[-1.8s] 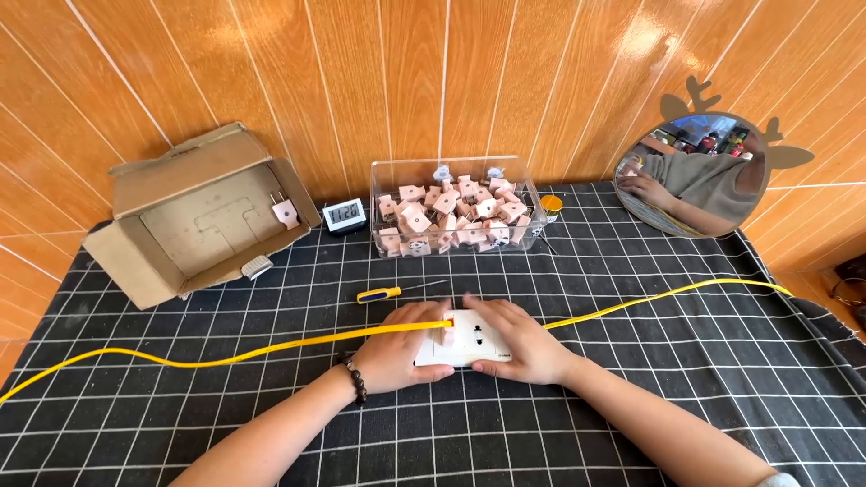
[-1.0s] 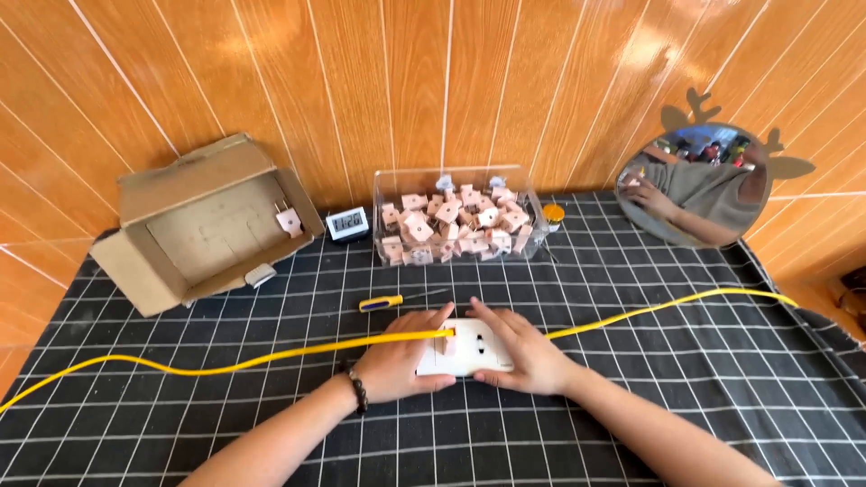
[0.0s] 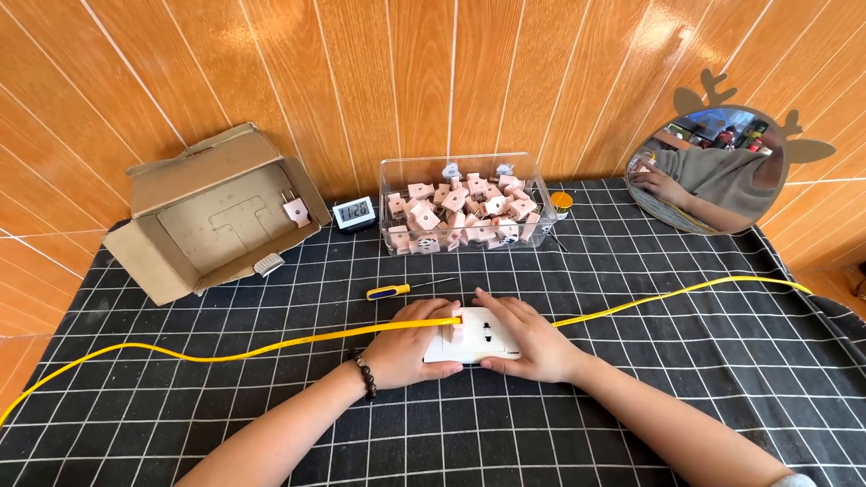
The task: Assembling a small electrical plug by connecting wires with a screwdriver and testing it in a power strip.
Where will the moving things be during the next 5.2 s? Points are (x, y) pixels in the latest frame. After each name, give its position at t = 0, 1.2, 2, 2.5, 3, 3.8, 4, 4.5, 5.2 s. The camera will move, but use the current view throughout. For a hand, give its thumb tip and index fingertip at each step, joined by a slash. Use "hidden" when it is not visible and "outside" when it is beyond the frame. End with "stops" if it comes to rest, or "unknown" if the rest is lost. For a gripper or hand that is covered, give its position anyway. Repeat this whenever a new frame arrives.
pink plug with yellow cable: (455, 327) (468, 316) (486, 326) stops
left hand: (458, 368)/(460, 298) (476, 320)/(477, 304) (462, 367)/(463, 304) (457, 369)/(459, 304) (458, 368)/(455, 296) (456, 364)/(459, 300) (457, 364)/(460, 302) (454, 364)/(450, 289) (459, 364)/(450, 283)

